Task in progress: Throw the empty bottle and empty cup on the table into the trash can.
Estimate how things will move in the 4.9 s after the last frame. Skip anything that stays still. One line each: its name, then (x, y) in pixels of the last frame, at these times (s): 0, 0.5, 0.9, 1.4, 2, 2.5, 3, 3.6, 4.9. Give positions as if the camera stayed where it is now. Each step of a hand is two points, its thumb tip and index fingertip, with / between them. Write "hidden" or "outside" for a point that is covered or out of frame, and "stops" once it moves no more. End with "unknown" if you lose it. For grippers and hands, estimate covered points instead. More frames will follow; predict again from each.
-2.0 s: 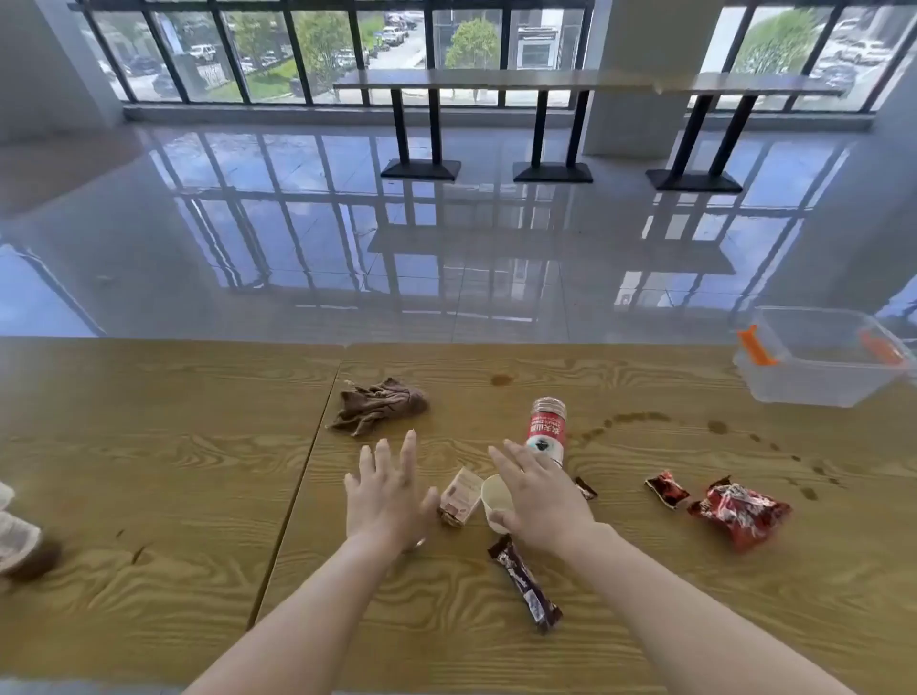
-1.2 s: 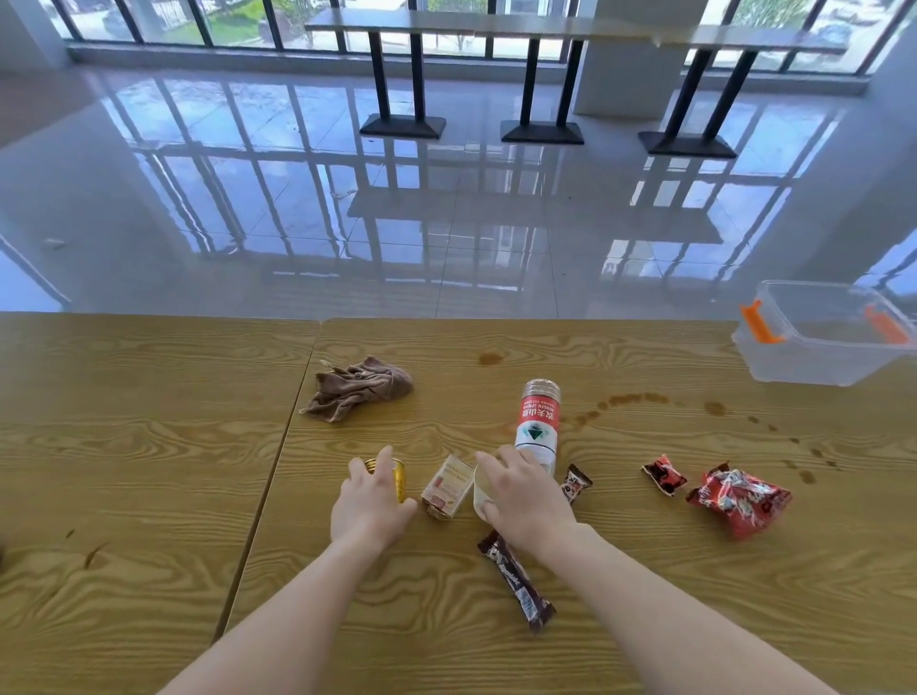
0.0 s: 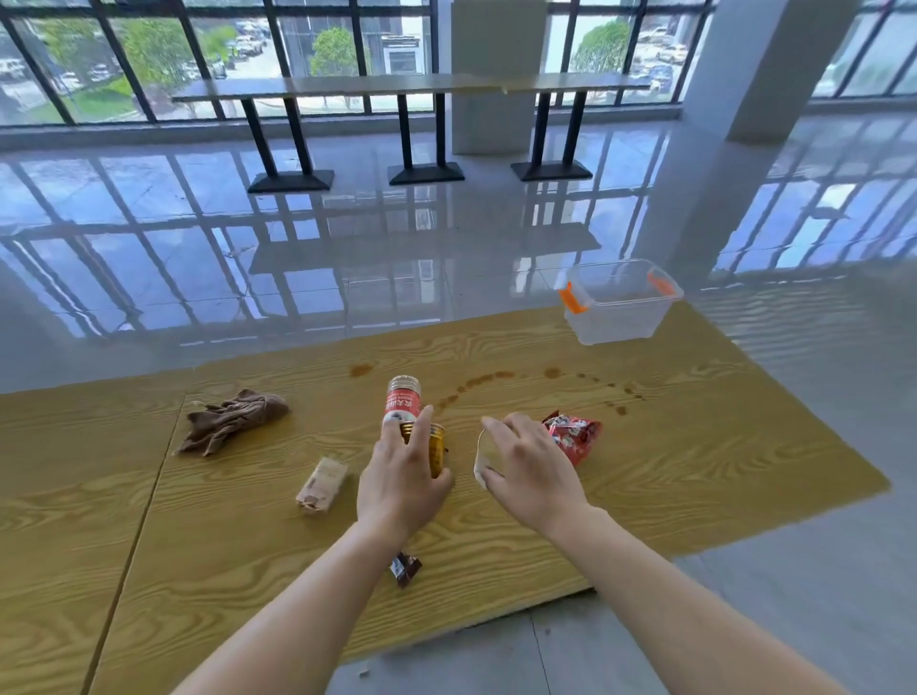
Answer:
yellow drink can: (426, 450) (551, 547) (747, 679) outside outside outside stops
white paper cup: (489, 459) (610, 576) outside outside outside outside outside stops
left hand: (448, 465)/(424, 404) (569, 565)/(560, 474) outside/(734, 589) outside outside outside outside outside (701, 686)/(687, 576)
right hand: (481, 462)/(486, 414) (595, 580)/(622, 520) outside/(831, 677) outside outside outside outside outside (715, 665)/(764, 600)

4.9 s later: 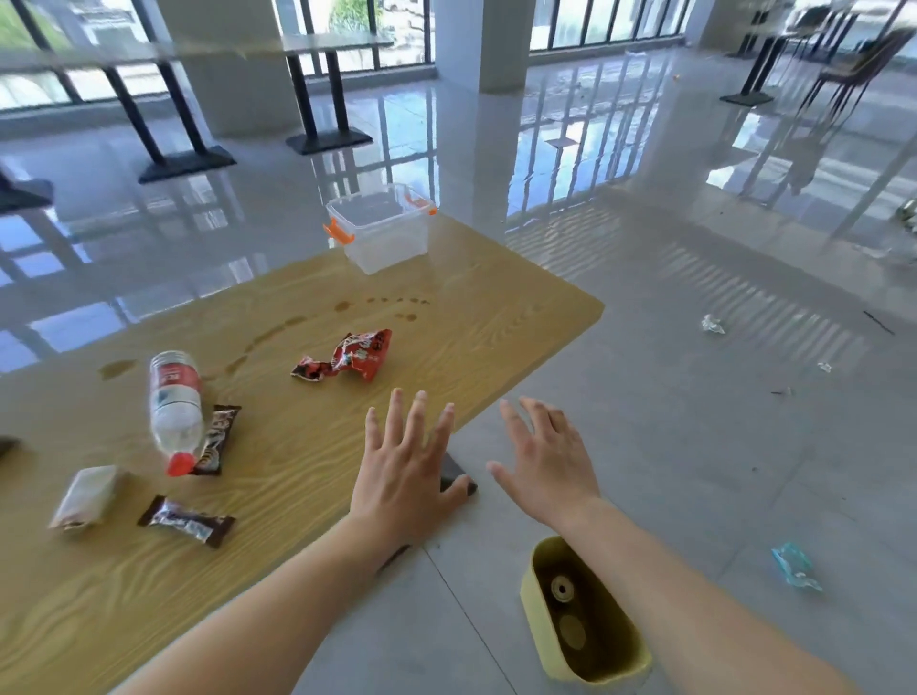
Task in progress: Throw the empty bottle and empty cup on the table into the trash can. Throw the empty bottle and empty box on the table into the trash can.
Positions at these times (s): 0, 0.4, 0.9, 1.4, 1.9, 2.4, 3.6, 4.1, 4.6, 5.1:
plastic water bottle with red label: (175, 408) (175, 408) (175, 408) (175, 408) (174, 411) (180, 418) (232, 428) (369, 439) (538, 478) (613, 541)
small beige carton: (86, 496) (86, 496) (86, 496) (86, 496) (86, 496) (84, 478) (103, 439) (267, 438) (459, 451) (550, 492)
left hand: (471, 474)/(446, 401) (320, 461)/(277, 386) (83, 472)/(19, 405) (39, 477)/outside (102, 472)/(61, 431) (101, 489)/(82, 459) (94, 464)/(89, 410) (265, 461)/(256, 402) (463, 465)/(457, 423) (559, 501)/(558, 457)
right hand: (487, 459)/(507, 396) (358, 447)/(370, 373) (163, 453)/(167, 378) (93, 440)/(105, 384) (127, 419)/(138, 373) (139, 422)/(142, 377) (175, 444)/(194, 374) (328, 451)/(350, 381) (517, 485)/(540, 422) (592, 528)/(623, 482)

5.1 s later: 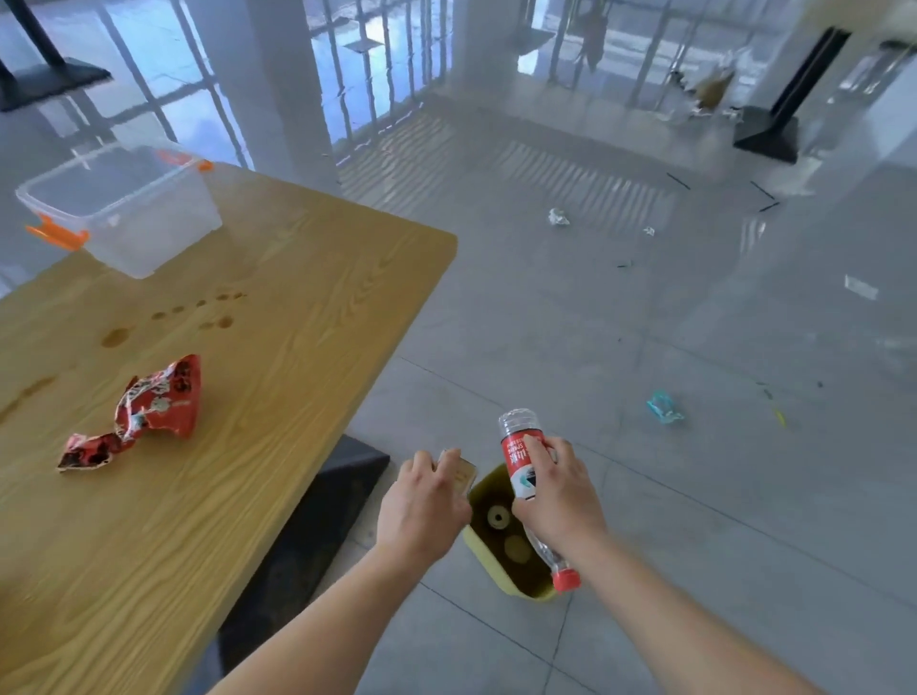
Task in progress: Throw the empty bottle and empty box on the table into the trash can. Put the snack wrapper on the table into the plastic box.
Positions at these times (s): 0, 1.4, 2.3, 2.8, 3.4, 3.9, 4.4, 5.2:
plastic water bottle with red label: (533, 487) (526, 533) (500, 546) (500, 546) (500, 546) (500, 546) hidden hidden
small beige carton: (460, 474) (498, 507) (484, 525) (484, 525) (484, 525) hidden hidden hidden
left hand: (471, 487)/(457, 439) (507, 506)/(500, 478) (504, 511)/(489, 472) (509, 484)/(489, 439) (484, 452)/(447, 390) (298, 481)/(212, 404) outside outside
right hand: (512, 496)/(528, 435) (518, 521)/(529, 487) (523, 518)/(534, 484) (530, 493)/(538, 457) (516, 446)/(524, 386) (349, 464)/(342, 376) (154, 567)/(102, 453) outside

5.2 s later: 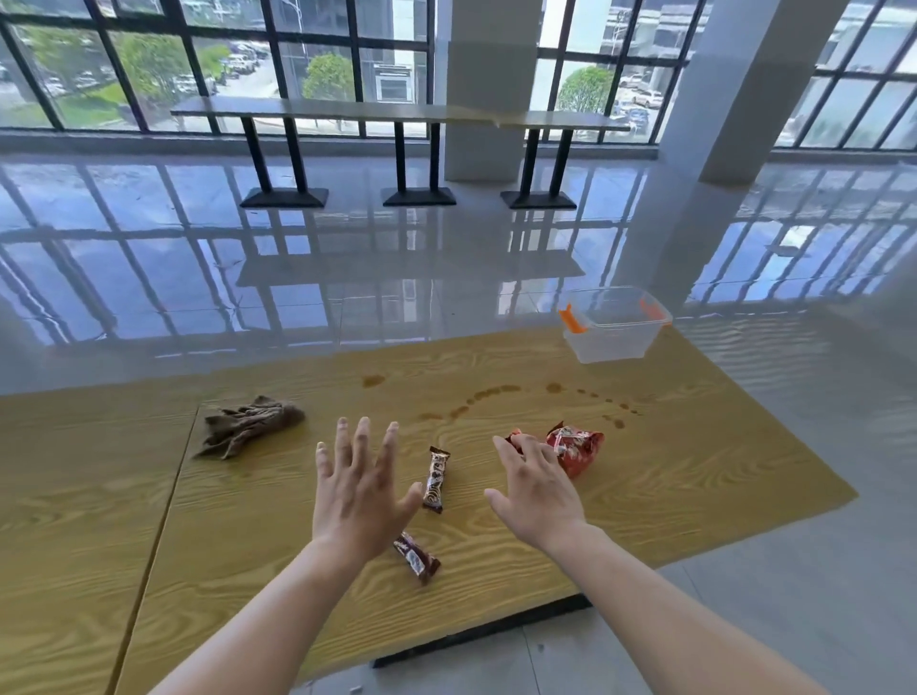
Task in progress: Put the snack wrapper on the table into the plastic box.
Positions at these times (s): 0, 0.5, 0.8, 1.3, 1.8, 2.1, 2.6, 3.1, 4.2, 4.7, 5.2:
clear plastic box with orange latches: (613, 324) (613, 324) (613, 324) (613, 324) (613, 324) (613, 324) (605, 327) (568, 320) (339, 424) (339, 441) (340, 436)
left hand: (421, 481)/(391, 420) (447, 436)/(423, 381) (496, 405)/(471, 359) (552, 373)/(528, 330) (575, 352)/(551, 317) (587, 333)/(564, 310) (590, 319)/(576, 299) (548, 320)/(537, 285) (290, 466)/(262, 424) (295, 488)/(261, 449) (367, 506)/(359, 484)
right hand: (486, 486)/(500, 433) (493, 444)/(508, 403) (535, 414)/(544, 377) (585, 381)/(594, 351) (606, 356)/(612, 332) (634, 326)/(635, 314) (656, 316)/(655, 304) (630, 309)/(618, 294) (400, 382)/(383, 372) (406, 407)/(396, 397) (439, 441)/(426, 437)

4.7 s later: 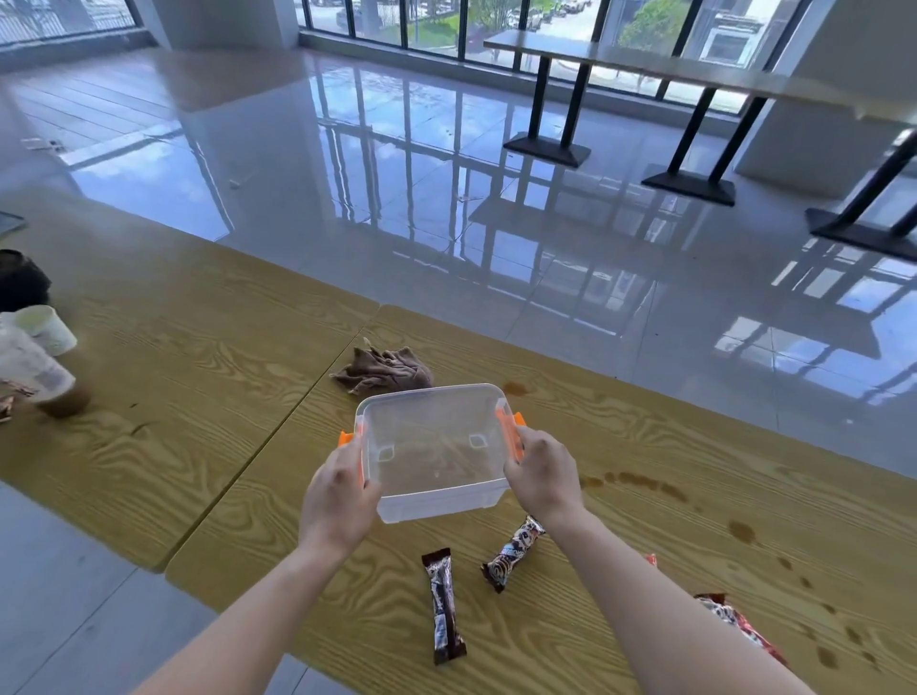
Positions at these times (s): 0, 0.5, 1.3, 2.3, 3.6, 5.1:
long dark brown snack wrapper: (443, 605) (443, 605) (444, 563) (414, 418) (436, 454) (415, 461)
dark brown snack wrapper with white lettering: (513, 552) (513, 552) (501, 558) (470, 431) (459, 457) (466, 452)
large red snack bag: (738, 625) (738, 625) (738, 625) hidden hidden (704, 633)
left hand: (368, 479)/(359, 420) (415, 552)/(421, 522) (433, 585)/(453, 546) (405, 450)/(414, 411) (435, 457)/(429, 432) (647, 585)/(690, 559)
right hand: (521, 457)/(517, 438) (539, 519)/(527, 505) (533, 547)/(521, 554) (500, 434)/(490, 429) (484, 436)/(474, 433) (710, 676)/(717, 584)

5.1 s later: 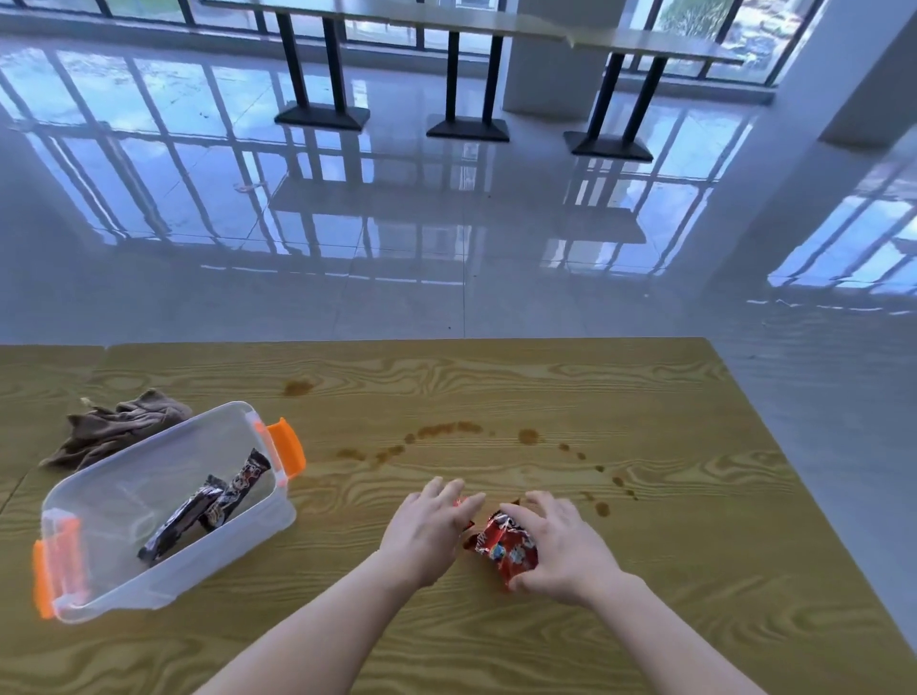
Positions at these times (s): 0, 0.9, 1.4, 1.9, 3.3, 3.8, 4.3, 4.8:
clear plastic box with orange latches: (169, 510) (169, 510) (169, 510) (169, 510) (177, 505) (181, 503) (231, 473) (363, 438)
small red snack wrapper: (461, 512) (393, 504) (205, 501) (7, 542) outside stops
large red snack bag: (506, 545) (466, 507) (335, 453) (182, 469) (195, 513) stops
left hand: (449, 529)/(480, 486) (392, 511)/(403, 491) (244, 503)/(255, 466) (137, 524)/(117, 518) (70, 551)/(30, 495) (63, 545)/(40, 492) (115, 498)/(104, 445) (266, 431)/(268, 390)
right hand: (508, 584)/(504, 498) (470, 526)/(465, 482) (335, 478)/(327, 426) (181, 495)/(164, 444) (249, 450)/(248, 419) (255, 430)/(252, 420) (310, 410)/(312, 397) (445, 395)/(445, 397)

